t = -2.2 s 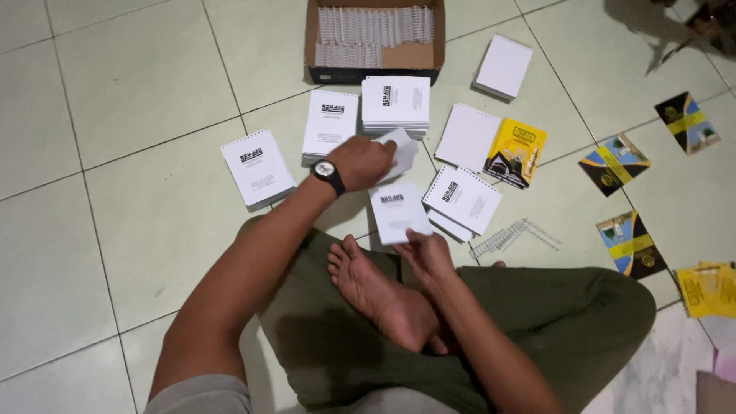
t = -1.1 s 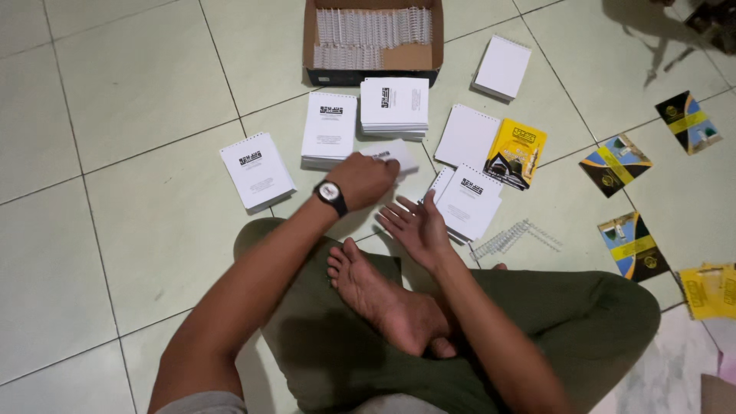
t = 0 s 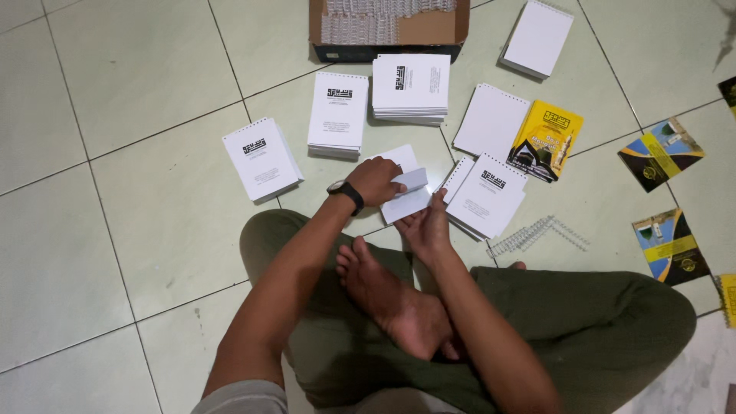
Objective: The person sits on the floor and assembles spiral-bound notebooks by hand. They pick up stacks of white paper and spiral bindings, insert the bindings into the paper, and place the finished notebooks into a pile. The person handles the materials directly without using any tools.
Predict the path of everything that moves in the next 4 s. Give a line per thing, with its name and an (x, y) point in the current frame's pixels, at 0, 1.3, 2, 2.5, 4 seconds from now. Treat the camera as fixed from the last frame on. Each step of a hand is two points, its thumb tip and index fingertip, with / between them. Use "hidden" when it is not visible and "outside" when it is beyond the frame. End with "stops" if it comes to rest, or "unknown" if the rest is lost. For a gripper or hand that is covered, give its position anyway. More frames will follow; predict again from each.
left hand: (406, 189)/(399, 183) (407, 191)/(398, 189) (407, 194)/(399, 192) (410, 193)/(399, 192) (389, 187)/(394, 179)
right hand: (447, 185)/(408, 188) (449, 189)/(408, 193) (449, 187)/(408, 192) (451, 188)/(411, 194) (407, 201)/(401, 201)

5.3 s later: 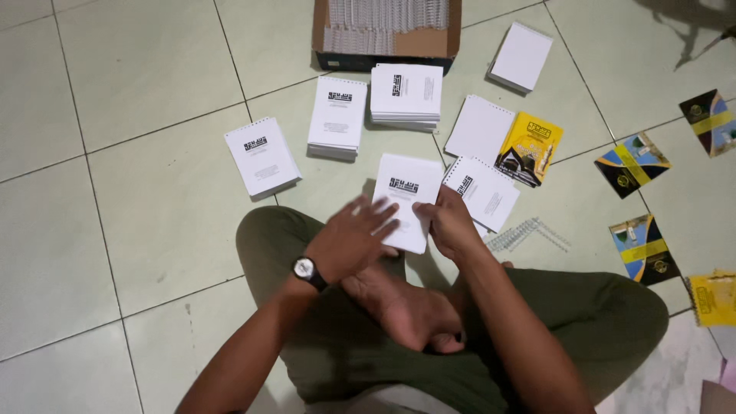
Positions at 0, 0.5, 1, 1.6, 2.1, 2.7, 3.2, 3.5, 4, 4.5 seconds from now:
small stack of white printed pages: (406, 201) (388, 180) (385, 183) (491, 191) (480, 193) stops
thick stack of white punched pages: (262, 156) (262, 156) (262, 156) (262, 156) (262, 156) (254, 159) (244, 165) (311, 147) (376, 172) (374, 178)
left hand: (388, 248)/(399, 221) (359, 182)/(358, 169) (365, 178)/(353, 167) (471, 194)/(469, 163) (425, 185)/(423, 160) (261, 163)/(239, 168) (245, 174)/(227, 147) (313, 165)/(278, 130) (366, 196)/(348, 152) (367, 199)/(348, 158)
right hand: (412, 204)/(410, 185) (392, 188)/(396, 173) (392, 195)/(397, 180) (479, 214)/(507, 205) (481, 209)/(509, 194) (256, 166)/(285, 166) (255, 178)/(277, 157) (333, 174)/(344, 129) (381, 197)/(402, 152) (379, 207)/(398, 167)

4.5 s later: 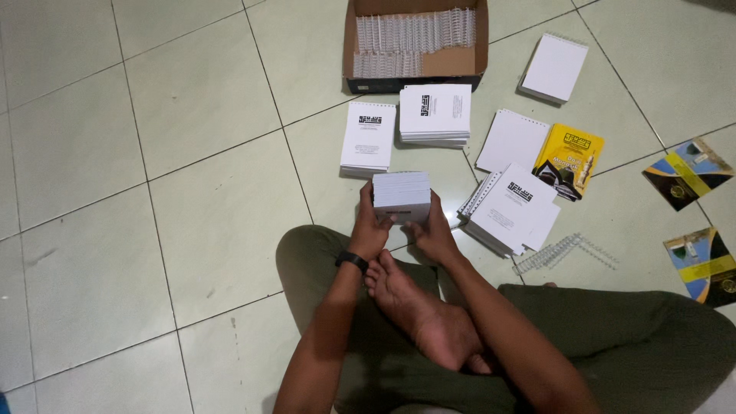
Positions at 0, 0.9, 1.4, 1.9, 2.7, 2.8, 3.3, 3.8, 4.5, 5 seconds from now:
thick stack of white punched pages: (401, 197) (416, 210) (417, 207) (400, 200) (392, 177) stops
tall stack of white punched pages: (368, 136) (368, 136) (334, 123) stops
left hand: (395, 218)/(376, 178) (386, 168)/(386, 171) (357, 148)/(355, 152) (387, 210)/(384, 188) (396, 207)/(399, 177) (392, 210)/(395, 181) (394, 205)/(391, 176) (395, 200)/(392, 171) stops
right hand: (408, 225)/(425, 186) (417, 237)/(435, 212) (419, 233)/(435, 210) (405, 224)/(419, 198) (414, 162)/(404, 185) (441, 159)/(407, 187) (451, 192)/(418, 202) (448, 193)/(419, 202) stops

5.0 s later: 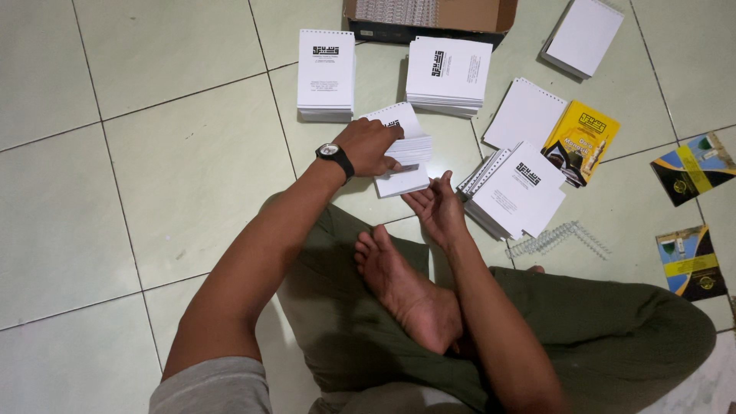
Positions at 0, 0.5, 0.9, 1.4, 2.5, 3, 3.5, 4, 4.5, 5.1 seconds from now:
thick stack of white punched pages: (396, 145) (396, 145) (397, 145) (407, 138) (388, 121) (377, 121) (388, 146) (391, 154) stops
thin set of white printed pages: hidden hidden hidden (405, 182) (520, 182) stops
left hand: (398, 167)/(398, 138) (399, 167)/(399, 138) (401, 168)/(399, 139) (398, 169)/(399, 139) (385, 151)/(378, 126) (378, 152)/(383, 128) (390, 181)/(390, 159) (395, 175)/(390, 150) (398, 168)/(392, 147) (396, 167)/(390, 151)
right hand: (451, 169)/(423, 180) (445, 170)/(417, 175) (433, 172)/(416, 173) (414, 184)/(421, 176) (557, 196)/(561, 180) (455, 150)/(409, 160) (457, 154)/(404, 156) (452, 167)/(409, 170) stops

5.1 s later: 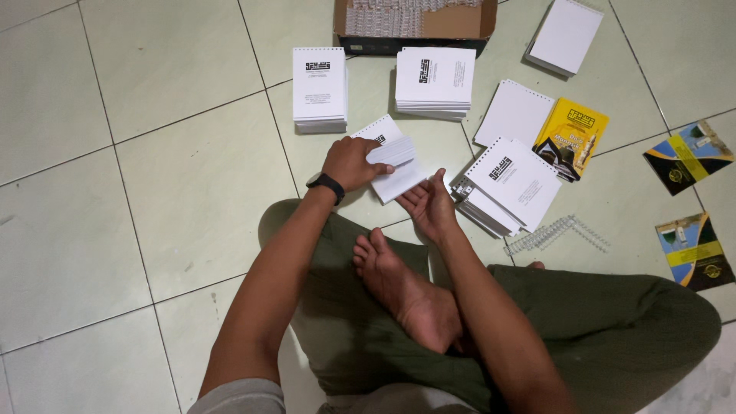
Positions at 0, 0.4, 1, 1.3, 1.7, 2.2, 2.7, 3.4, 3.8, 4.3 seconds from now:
thick stack of white punched pages: (388, 156) (387, 156) (386, 156) (386, 156) (386, 154) (390, 139) (377, 135) (372, 128) (388, 140) (382, 157)
thin set of white printed pages: hidden hidden hidden hidden hidden (400, 179) (530, 173) (520, 182) stops
left hand: (391, 169)/(385, 154) (391, 167)/(383, 154) (391, 168)/(383, 152) (393, 170)/(385, 154) (393, 169)/(386, 153) (394, 166)/(384, 148) (376, 159)/(367, 135) (376, 157)/(369, 136) (390, 163)/(396, 148) (388, 173)/(384, 156)
right hand: (445, 167)/(408, 175) (443, 167)/(408, 175) (444, 167)/(409, 175) (443, 166)/(408, 175) (442, 165)/(409, 175) (409, 180)/(411, 186) (527, 215)/(531, 210) (453, 219)/(438, 222) (424, 139)/(403, 155) (445, 168)/(409, 173)

